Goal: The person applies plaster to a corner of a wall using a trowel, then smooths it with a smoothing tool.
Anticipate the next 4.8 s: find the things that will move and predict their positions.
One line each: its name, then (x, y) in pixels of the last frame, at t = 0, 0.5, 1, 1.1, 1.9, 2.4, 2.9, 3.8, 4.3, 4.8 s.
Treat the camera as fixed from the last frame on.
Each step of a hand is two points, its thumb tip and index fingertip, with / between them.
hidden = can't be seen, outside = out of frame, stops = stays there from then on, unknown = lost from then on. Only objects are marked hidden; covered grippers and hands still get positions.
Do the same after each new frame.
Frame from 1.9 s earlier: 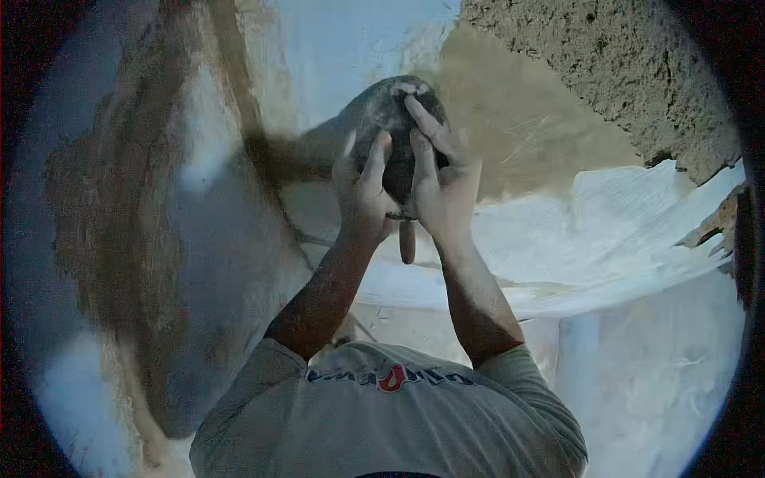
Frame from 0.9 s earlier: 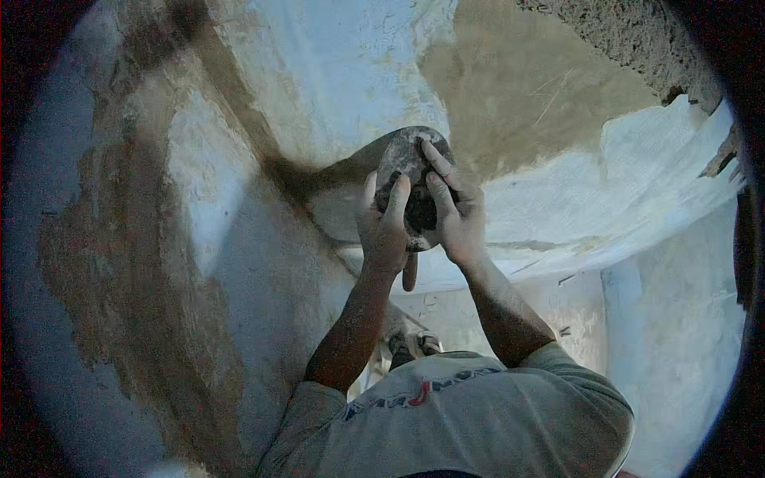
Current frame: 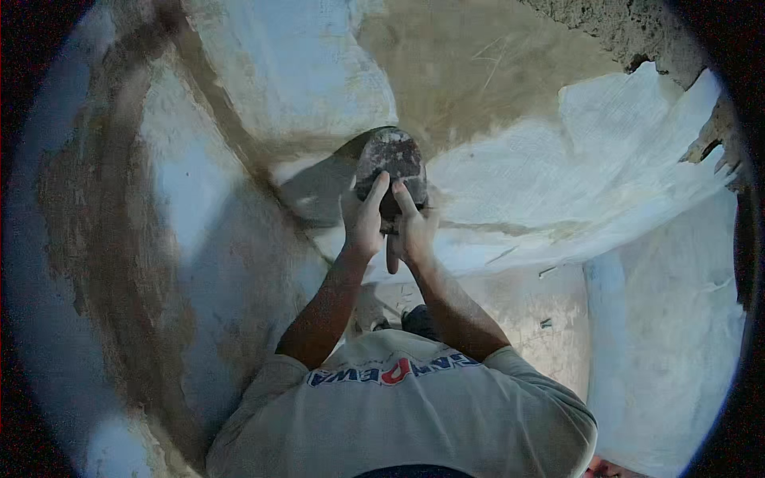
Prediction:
metal trowel with wooden handle: (392, 185) (385, 186) (385, 186) (384, 184) (391, 186) (389, 185) (400, 169) (398, 173) (404, 169) (407, 191)
left hand: (382, 181)/(379, 163) (380, 181)/(375, 170) (380, 178)/(375, 167) (385, 175)/(375, 163) (389, 177)/(375, 162) (390, 175)/(370, 161) (393, 169)/(374, 152) (395, 167)/(384, 158) (396, 157)/(390, 151) (398, 184)/(396, 176)
right hand: (399, 184)/(397, 179) (399, 183)/(394, 182) (396, 182)/(390, 179) (400, 177)/(394, 174) (401, 182)/(396, 180) (403, 176)/(397, 178) (410, 165)/(404, 165) (411, 167)/(409, 167) (417, 161)/(412, 162) (417, 187)/(415, 187)

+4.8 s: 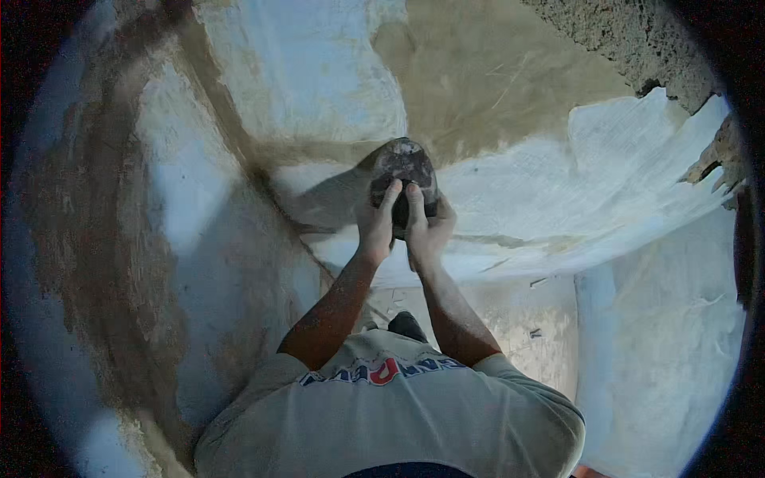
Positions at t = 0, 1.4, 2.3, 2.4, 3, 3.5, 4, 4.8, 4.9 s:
metal trowel with wooden handle: (404, 191) (436, 176) (421, 175) (419, 174) (400, 168) (398, 160) (387, 158) (390, 169) (386, 171)
left hand: (395, 183)/(394, 174) (424, 181)/(442, 171) (404, 180)/(422, 165) (407, 180)/(420, 166) (393, 178)/(407, 163) (383, 170)/(402, 154) (383, 169)/(404, 154) (377, 177)/(394, 163) (377, 175)/(396, 162)
right hand: (415, 188)/(413, 188) (442, 179)/(447, 180) (423, 180)/(425, 172) (418, 178)/(420, 170) (401, 175)/(402, 164) (399, 170)/(405, 163) (395, 168)/(400, 160) (391, 177)/(396, 176) (392, 176)/(397, 173)

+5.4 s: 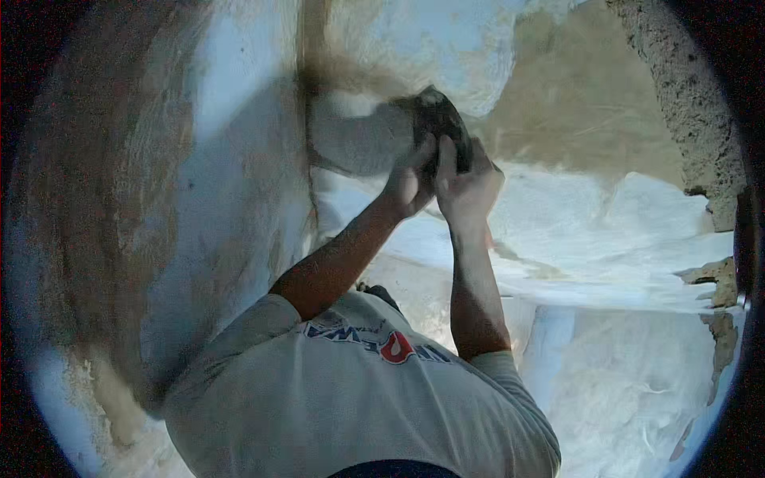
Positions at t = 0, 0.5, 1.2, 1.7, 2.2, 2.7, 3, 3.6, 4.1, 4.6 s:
metal trowel with wooden handle: (443, 135) (428, 125) (415, 111) (435, 133) (395, 98) (405, 102) (402, 103) (402, 103) (402, 106) (401, 109)
left hand: (418, 133)/(439, 127) (413, 126)/(434, 123) (400, 116)/(423, 112) (411, 123)/(430, 117) (395, 113)/(414, 108) (391, 108)/(417, 103) (389, 107)/(417, 106) (387, 112)/(412, 108) (393, 115)/(417, 108) (390, 118)/(413, 113)
right hand: (440, 137)/(448, 140) (436, 134)/(441, 136) (424, 126)/(430, 122) (431, 133)/(435, 117) (405, 115)/(410, 99) (414, 118)/(419, 104) (413, 116)/(416, 111) (407, 117)/(412, 106) (413, 123)/(418, 110) (410, 125)/(415, 104)

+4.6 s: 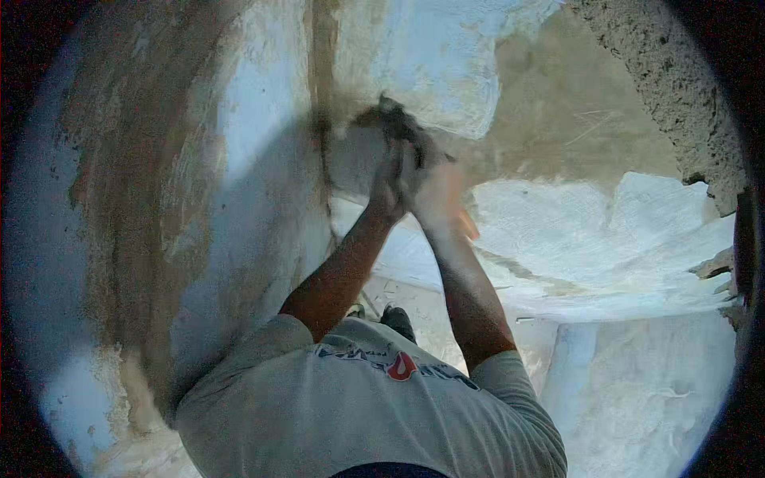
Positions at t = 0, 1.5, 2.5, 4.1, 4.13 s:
metal trowel with wooden handle: (405, 136) (393, 135) (388, 129) (384, 135) (386, 138)
left hand: (396, 146)/(417, 140) (384, 142)/(399, 133) (381, 140)/(390, 123) (381, 129)/(397, 120) (380, 129)/(396, 121)
right hand: (414, 150)/(417, 130) (396, 142)/(403, 139) (391, 131)/(404, 104) (398, 195)/(429, 134) (399, 197)/(428, 136)

